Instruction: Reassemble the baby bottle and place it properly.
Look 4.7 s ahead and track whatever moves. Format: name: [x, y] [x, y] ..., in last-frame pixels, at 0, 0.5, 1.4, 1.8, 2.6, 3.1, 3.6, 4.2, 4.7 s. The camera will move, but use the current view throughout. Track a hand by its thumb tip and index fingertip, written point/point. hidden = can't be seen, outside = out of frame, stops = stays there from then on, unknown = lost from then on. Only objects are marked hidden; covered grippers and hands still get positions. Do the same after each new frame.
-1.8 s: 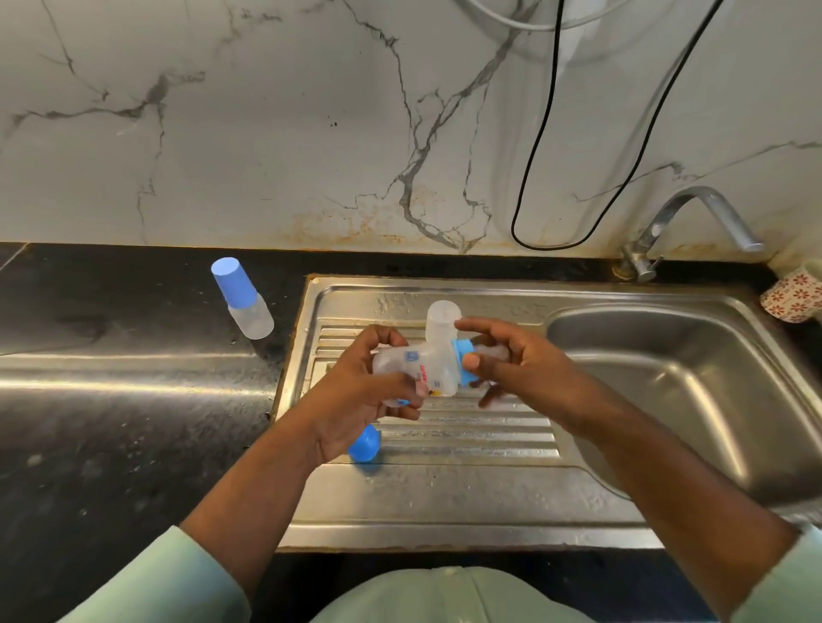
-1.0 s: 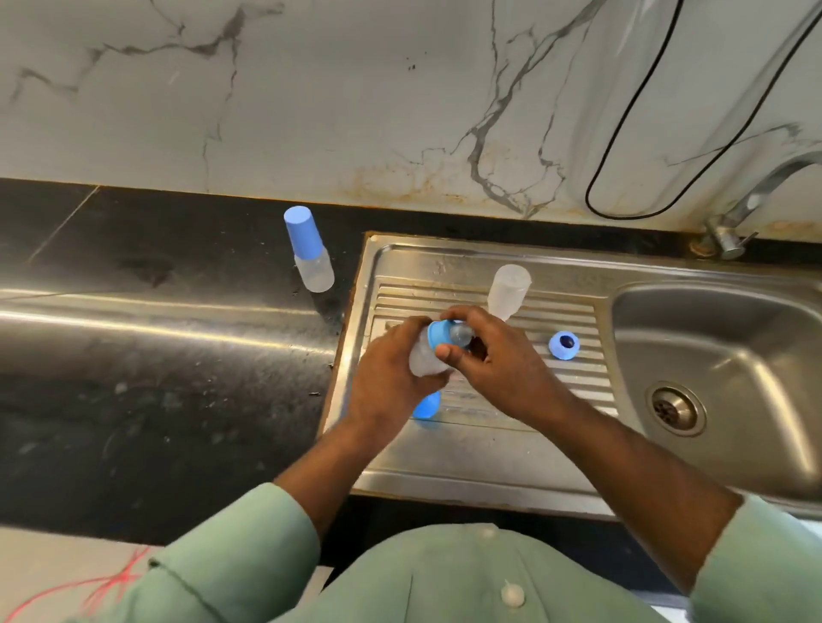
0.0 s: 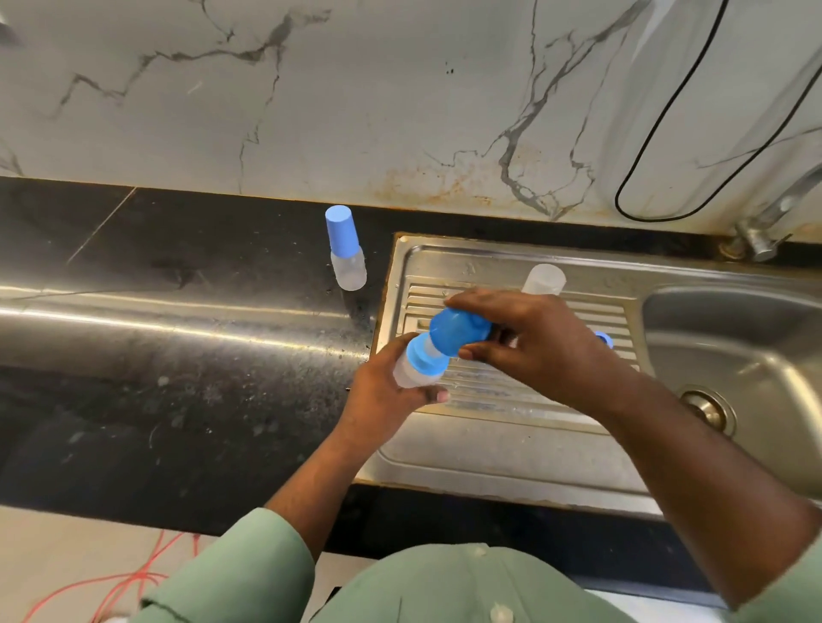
printed clear baby bottle: [412, 369] [411, 387] [329, 366] stops
blue dome cap: [457, 330] [427, 364] [320, 336] stops
light blue screw collar: [604, 339] [604, 339] [604, 339] [604, 339] [609, 343] [643, 338] [578, 369] [598, 343] [582, 360]
clear silicone teat: [537, 348] [537, 348] [537, 348] [537, 348] [570, 335] [553, 382] [600, 370] [602, 344] [586, 358]
left hand: [447, 390]/[425, 339] [450, 403]/[416, 350] [354, 375]/[300, 331] [470, 396]/[464, 366] [587, 327]/[568, 323] [562, 387]/[552, 369] [564, 383]/[565, 318] [558, 348]/[587, 363] [580, 357]/[594, 348]
right hand: [462, 352]/[445, 295] [416, 374]/[417, 330] [381, 357]/[396, 336] [493, 384]/[497, 390] [614, 356]/[594, 347] [629, 358]/[627, 327] [575, 392]/[570, 349] [587, 374]/[596, 313] [584, 352]/[572, 333]

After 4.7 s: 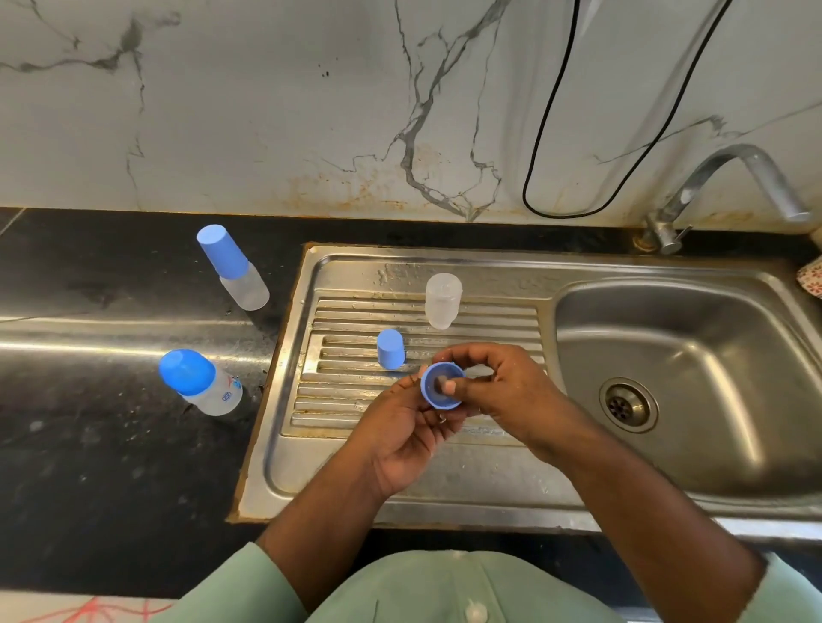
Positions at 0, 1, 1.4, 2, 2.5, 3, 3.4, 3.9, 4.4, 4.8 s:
plain clear baby bottle: [442, 301] [442, 301] [454, 292] [434, 336] [433, 364] [421, 386] [361, 371] [329, 373] [376, 367] [387, 364]
light blue screw collar: [443, 385] [454, 395] [527, 292] [491, 327] [487, 354] [463, 374] [382, 348] [332, 349] hidden hidden
clear silicone teat: [443, 384] [505, 311] [530, 282] [520, 326] [517, 343] [487, 375] [397, 331] [337, 335] hidden hidden
tall light blue cap: [390, 348] [390, 348] [390, 348] [390, 348] [390, 348] [390, 348] [386, 327] [380, 292] [379, 331] [408, 319]
left hand: [448, 379]/[461, 370] [426, 344]/[421, 344] [468, 320]/[462, 261] [422, 317]/[420, 327] [445, 388]/[418, 351] [433, 419]/[438, 353] [390, 396]/[356, 348] [350, 391]/[328, 345] [397, 389]/[373, 331] [424, 374]/[394, 323]
right hand: [439, 379]/[429, 359] [438, 372]/[452, 372] [502, 308]/[521, 271] [493, 356]/[495, 312] [484, 348]/[483, 339] [444, 395]/[445, 364] [424, 319]/[426, 325] [373, 304]/[378, 253] [370, 349]/[362, 277] [380, 353]/[411, 270]

